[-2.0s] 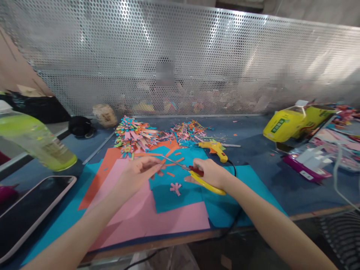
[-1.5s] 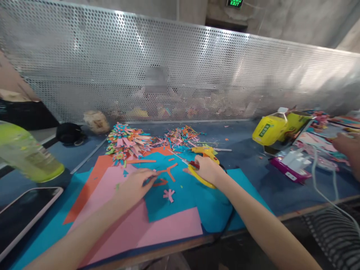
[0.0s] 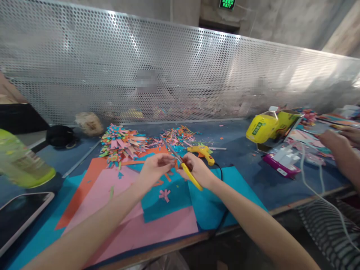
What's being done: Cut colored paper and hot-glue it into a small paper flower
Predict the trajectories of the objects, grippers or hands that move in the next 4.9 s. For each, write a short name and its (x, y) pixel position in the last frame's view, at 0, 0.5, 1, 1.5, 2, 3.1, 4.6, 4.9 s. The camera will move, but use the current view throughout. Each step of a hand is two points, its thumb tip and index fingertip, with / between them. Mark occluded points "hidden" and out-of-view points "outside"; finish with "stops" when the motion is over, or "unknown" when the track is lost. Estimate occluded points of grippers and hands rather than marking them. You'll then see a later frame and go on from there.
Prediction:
scissors with red and yellow handles: (186, 169) (181, 175) (185, 170) (185, 173) stops
small orange paper piece: (173, 160) (170, 170) (165, 161) (146, 147) (149, 149) stops
left hand: (177, 164)/(175, 161) (173, 170)/(173, 168) (164, 164)/(162, 159) (150, 151)/(144, 149) (152, 152)/(146, 149) (153, 152)/(148, 149) (155, 153)/(150, 151) (156, 154)/(151, 152)
right hand: (177, 172)/(184, 165) (174, 181)/(180, 169) (175, 176)/(183, 168) (175, 177)/(184, 172) stops

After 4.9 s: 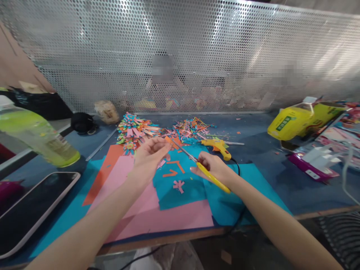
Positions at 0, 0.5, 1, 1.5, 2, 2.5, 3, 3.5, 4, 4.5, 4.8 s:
small orange paper piece: (168, 140) (169, 142) (170, 143) (171, 143) (172, 145) (172, 146) (173, 146) (174, 146) (176, 149) (172, 150) (173, 155)
left hand: (173, 145)/(167, 142) (173, 147)/(167, 144) (173, 146)/(166, 142) (173, 146)/(163, 139) (174, 147)/(165, 141) (174, 147)/(165, 142) (176, 149)/(167, 143) (177, 149)/(168, 143) (179, 151)/(171, 144) (174, 149)/(168, 145) (174, 154)/(174, 154)
right hand: (191, 171)/(202, 167) (191, 171)/(202, 167) (191, 170)/(203, 167) (191, 171)/(203, 167) (191, 171)/(203, 167) (191, 171)/(204, 167) (192, 171)/(203, 167) (192, 172)/(204, 168) (191, 171)/(203, 167) (194, 164)/(207, 161) (200, 165)/(212, 159)

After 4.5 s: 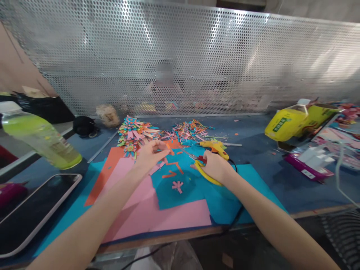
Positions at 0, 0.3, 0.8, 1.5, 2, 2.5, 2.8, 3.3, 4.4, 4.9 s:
yellow hot glue gun: (217, 148) (217, 148) (217, 148) (215, 146) (220, 141) (231, 137) (227, 136) (230, 130) (196, 142) (195, 142)
small orange paper piece: (171, 151) (172, 156) (176, 163) (177, 170) (174, 167) (175, 168) (178, 156) hidden (164, 152) (164, 152)
left hand: (173, 150)/(167, 147) (173, 155)/(172, 155) (178, 160)/(179, 164) (178, 167)/(180, 170) (175, 164)/(176, 166) (176, 166)/(178, 170) (180, 157)/(181, 159) unknown
right hand: (193, 165)/(205, 162) (199, 166)/(210, 160) (201, 167)/(209, 162) (210, 150)/(222, 147) (217, 143)/(227, 141) (228, 139)/(240, 140) (226, 137)/(237, 137) (229, 134)/(237, 136) (200, 156)/(205, 141) (199, 155)/(203, 141)

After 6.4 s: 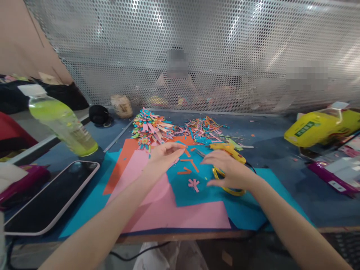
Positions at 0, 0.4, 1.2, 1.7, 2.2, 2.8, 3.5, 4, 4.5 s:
small orange paper piece: (187, 152) (188, 154) (195, 160) (196, 160) stops
small pink paper flower: (193, 184) (193, 182) (199, 170) stops
left hand: (187, 150)/(186, 148) (187, 151)/(187, 150) (194, 157)/(193, 156) (196, 160)/(194, 158) (196, 162)/(194, 159) (198, 161)/(196, 158) (199, 162)/(197, 161) (202, 168)/(200, 160) (201, 167)/(198, 162)
right hand: (208, 185)/(201, 165) (202, 187)/(194, 185) (207, 164)/(203, 172) stops

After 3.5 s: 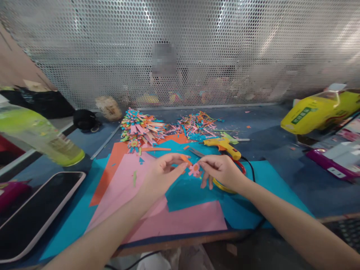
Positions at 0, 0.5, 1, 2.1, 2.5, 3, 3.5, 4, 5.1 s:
scissors with red and yellow handles: (218, 173) (218, 173) (218, 173) (218, 173) (218, 173) (217, 168) (213, 165) (211, 160) (209, 165)
small orange paper piece: (188, 161) (188, 162) (188, 163) (190, 160) (186, 154) hidden hidden hidden hidden
small pink paper flower: (195, 170) (195, 170) (195, 170) (195, 168) (191, 165) (181, 153) (179, 155) (164, 146) (170, 151)
left hand: (189, 163)/(188, 161) (193, 169)/(190, 160) (191, 168)/(189, 162) (194, 168)/(191, 159) (190, 164)/(187, 161) (181, 155)/(180, 153) (177, 152)/(177, 148) (162, 141)/(160, 137) (169, 148)/(169, 142)
right hand: (198, 164)/(195, 171) (199, 165)/(194, 169) (200, 164)/(196, 171) (199, 167)/(201, 170) (205, 158)/(203, 161) (218, 169)/(220, 161) (219, 172)/(215, 161) (205, 169)/(215, 151) (204, 174)/(208, 151)

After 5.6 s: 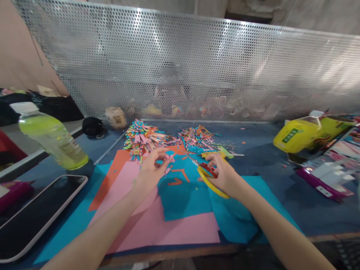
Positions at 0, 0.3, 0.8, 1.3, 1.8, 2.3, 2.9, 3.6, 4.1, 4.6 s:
scissors with red and yellow handles: (206, 173) (206, 179) (203, 183) stops
yellow hot glue gun: (218, 154) (218, 154) (217, 156) (217, 146) (211, 150) (212, 150) (213, 150) (213, 156) (209, 156) (209, 156)
small pink paper flower: (169, 159) (172, 157) (183, 175) (180, 171) (182, 173) (183, 172) (179, 169) (177, 164) (184, 170) (187, 175)
left hand: (171, 158)/(169, 150) (170, 161)/(173, 158) (175, 179)/(181, 176) (172, 177)/(177, 176) (172, 178)/(178, 176) (173, 178)/(178, 176) (171, 175)/(175, 173) (177, 166)/(169, 151) (186, 169)/(176, 158) (186, 178)/(180, 161)
right hand: (202, 178)/(206, 160) (204, 174)/(207, 169) (217, 161)/(225, 160) (223, 159)/(229, 143) (220, 161)/(225, 147) (221, 162)/(225, 147) (223, 161)/(224, 149) (213, 159)/(219, 157) (198, 184)/(188, 177) (200, 177)/(195, 165)

